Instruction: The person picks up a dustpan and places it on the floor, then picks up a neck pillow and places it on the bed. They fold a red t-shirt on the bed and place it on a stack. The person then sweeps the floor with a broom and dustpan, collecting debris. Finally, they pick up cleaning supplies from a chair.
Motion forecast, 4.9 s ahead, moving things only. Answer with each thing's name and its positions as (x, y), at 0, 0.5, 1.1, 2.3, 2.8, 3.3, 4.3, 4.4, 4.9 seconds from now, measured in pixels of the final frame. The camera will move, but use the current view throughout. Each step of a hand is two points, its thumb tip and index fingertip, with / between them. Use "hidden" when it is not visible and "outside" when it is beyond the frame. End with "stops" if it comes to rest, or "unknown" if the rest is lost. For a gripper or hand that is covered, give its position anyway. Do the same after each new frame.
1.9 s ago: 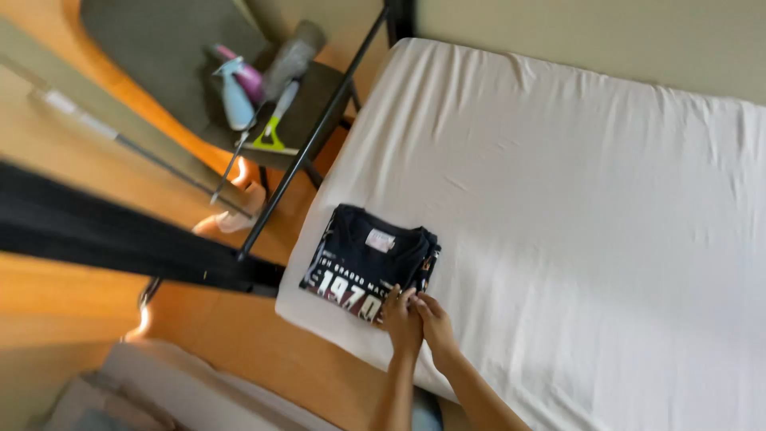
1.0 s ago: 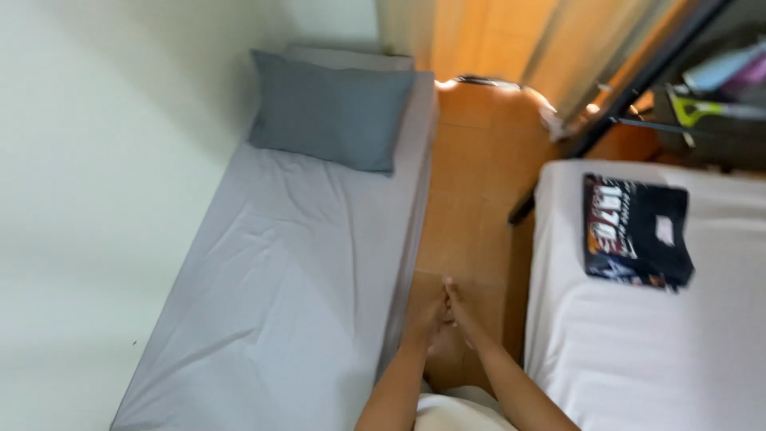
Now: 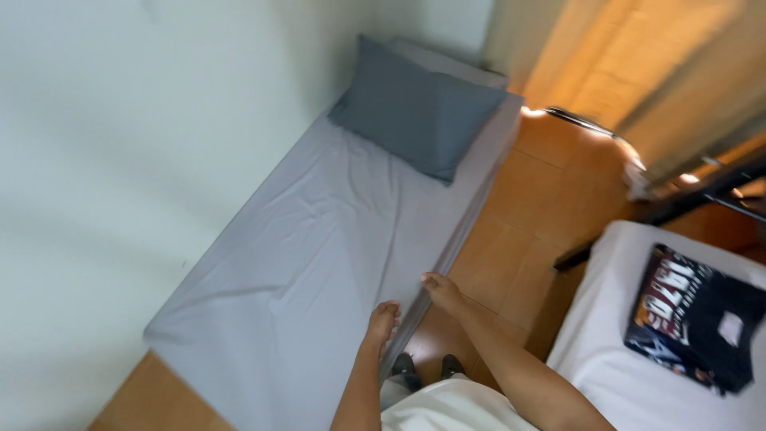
white long-handled dustpan: (637, 182) (637, 182) (637, 182) (637, 182) (652, 127) (637, 104) (577, 120) (562, 122) (501, 198)
left hand: (396, 306)/(399, 306) (490, 296)/(491, 291) (532, 289)/(528, 288) (639, 132)/(636, 139) (657, 140)/(656, 142) (659, 117)/(665, 125) (553, 138)/(545, 141) (531, 132)/(529, 135) (480, 208)/(473, 205)
right hand: (422, 278)/(421, 278) (523, 289)/(523, 287) (570, 275)/(565, 278) (662, 122)/(654, 132) (695, 105)/(710, 118) (678, 89)/(680, 98) (579, 98)/(580, 105) (560, 105)/(558, 111) (511, 162)/(500, 172)

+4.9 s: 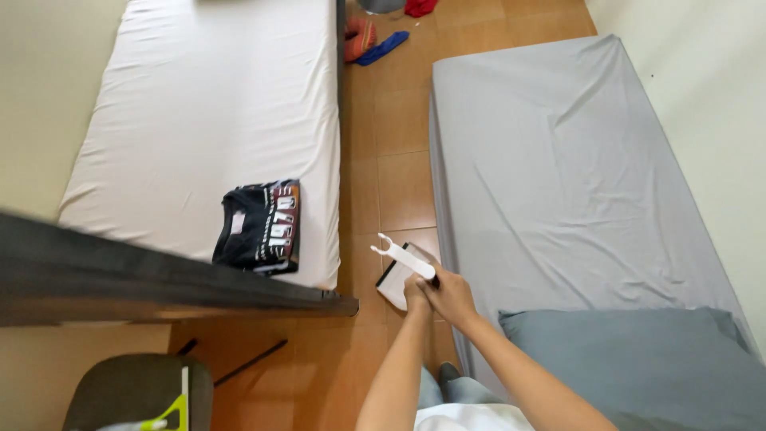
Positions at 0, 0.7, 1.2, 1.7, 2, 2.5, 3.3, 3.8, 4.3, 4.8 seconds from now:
white long-handled dustpan: (402, 277) (388, 170) (407, 109) (415, 56) (434, 30) outside outside (488, 28) stops
left hand: (420, 271)/(428, 273) (399, 128)/(409, 133) (421, 60)/(427, 61) outside outside outside outside outside outside (388, 62)/(379, 60)
right hand: (417, 282)/(426, 265) (391, 114)/(399, 113) (412, 32)/(418, 35) outside outside outside outside outside outside (395, 57)/(397, 54)

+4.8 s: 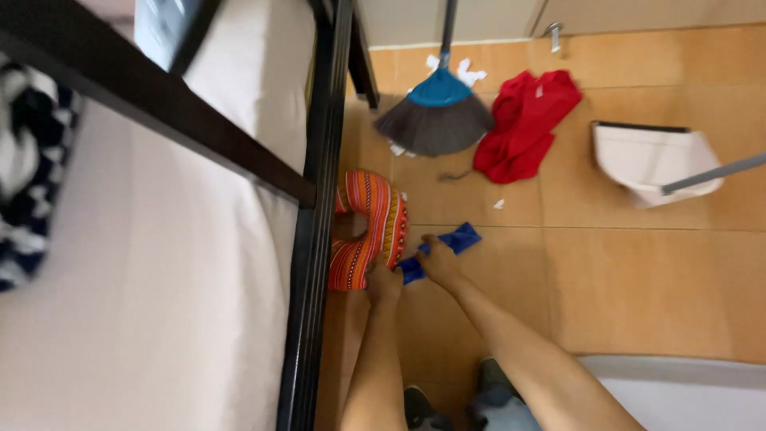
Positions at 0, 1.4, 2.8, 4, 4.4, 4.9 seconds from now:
orange patterned neck pillow: (371, 230) (397, 264) hidden hidden hidden hidden
left hand: (398, 267)/(380, 252) (445, 292)/(398, 251) unknown
right hand: (416, 251)/(423, 236) (420, 248)/(450, 227) unknown

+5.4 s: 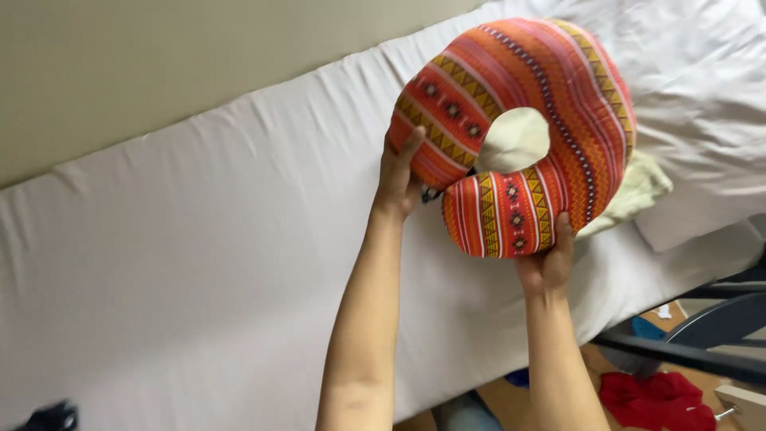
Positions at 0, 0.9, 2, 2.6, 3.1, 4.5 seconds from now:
orange patterned neck pillow: (515, 138) (541, 143) (532, 154) (528, 160) (558, 147) (558, 147)
left hand: (411, 131)/(416, 107) (490, 124)/(456, 121) (521, 184)/(494, 170) (515, 188)/(486, 177) (502, 238)/(476, 228) (529, 428)/(525, 420)
right hand: (566, 215)/(550, 192) (584, 182)/(576, 179) (579, 196)/(591, 198) (578, 200)/(588, 200) (561, 233)/(562, 228) outside

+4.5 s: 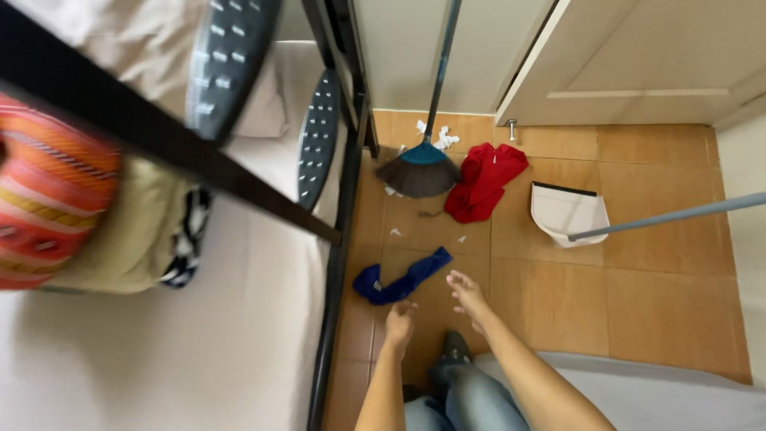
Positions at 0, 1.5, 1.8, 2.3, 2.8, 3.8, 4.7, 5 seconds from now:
red t-shirt: (483, 181) (540, 167) (573, 232) (502, 249) (490, 226) outside (63, 381) (111, 371)
left hand: (410, 306)/(407, 301) (488, 212)/(469, 184) (554, 169)/(549, 134) (437, 203)/(426, 173) (412, 236)/(403, 220) unknown
right hand: (449, 273)/(451, 267) (582, 138)/(589, 125) (572, 152)/(573, 134) (598, 173)/(601, 147) (575, 178)/(555, 155) unknown

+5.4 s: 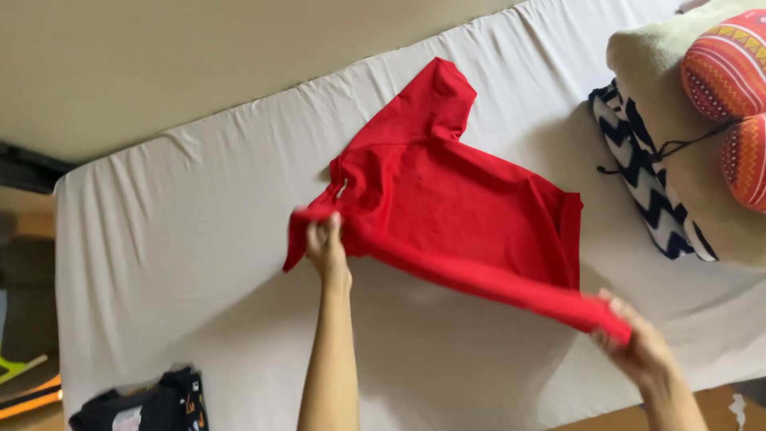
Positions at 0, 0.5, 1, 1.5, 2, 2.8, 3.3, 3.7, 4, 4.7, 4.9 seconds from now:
red t-shirt: (449, 215) (458, 220) (449, 194) (362, 111) (426, 201) (435, 252) (443, 271) stops
left hand: (330, 218)/(325, 216) (339, 246)/(319, 240) (292, 243)/(296, 250) (60, 147)/(72, 144) (278, 286)/(278, 288) (292, 366)/(294, 371) (299, 390)/(295, 386) (300, 276)/(292, 270) (340, 205)/(325, 196) (323, 179)/(326, 183) (313, 179)/(314, 180)
right hand: (614, 302)/(594, 293) (587, 306)/(592, 311) (627, 261)/(627, 264) (657, 43)/(650, 40) (619, 209)/(613, 210) (604, 296)/(599, 302) (608, 318)/(611, 321) (567, 231)/(568, 222) (409, 194)/(409, 189) (374, 160)/(368, 156) (440, 160)/(432, 157)

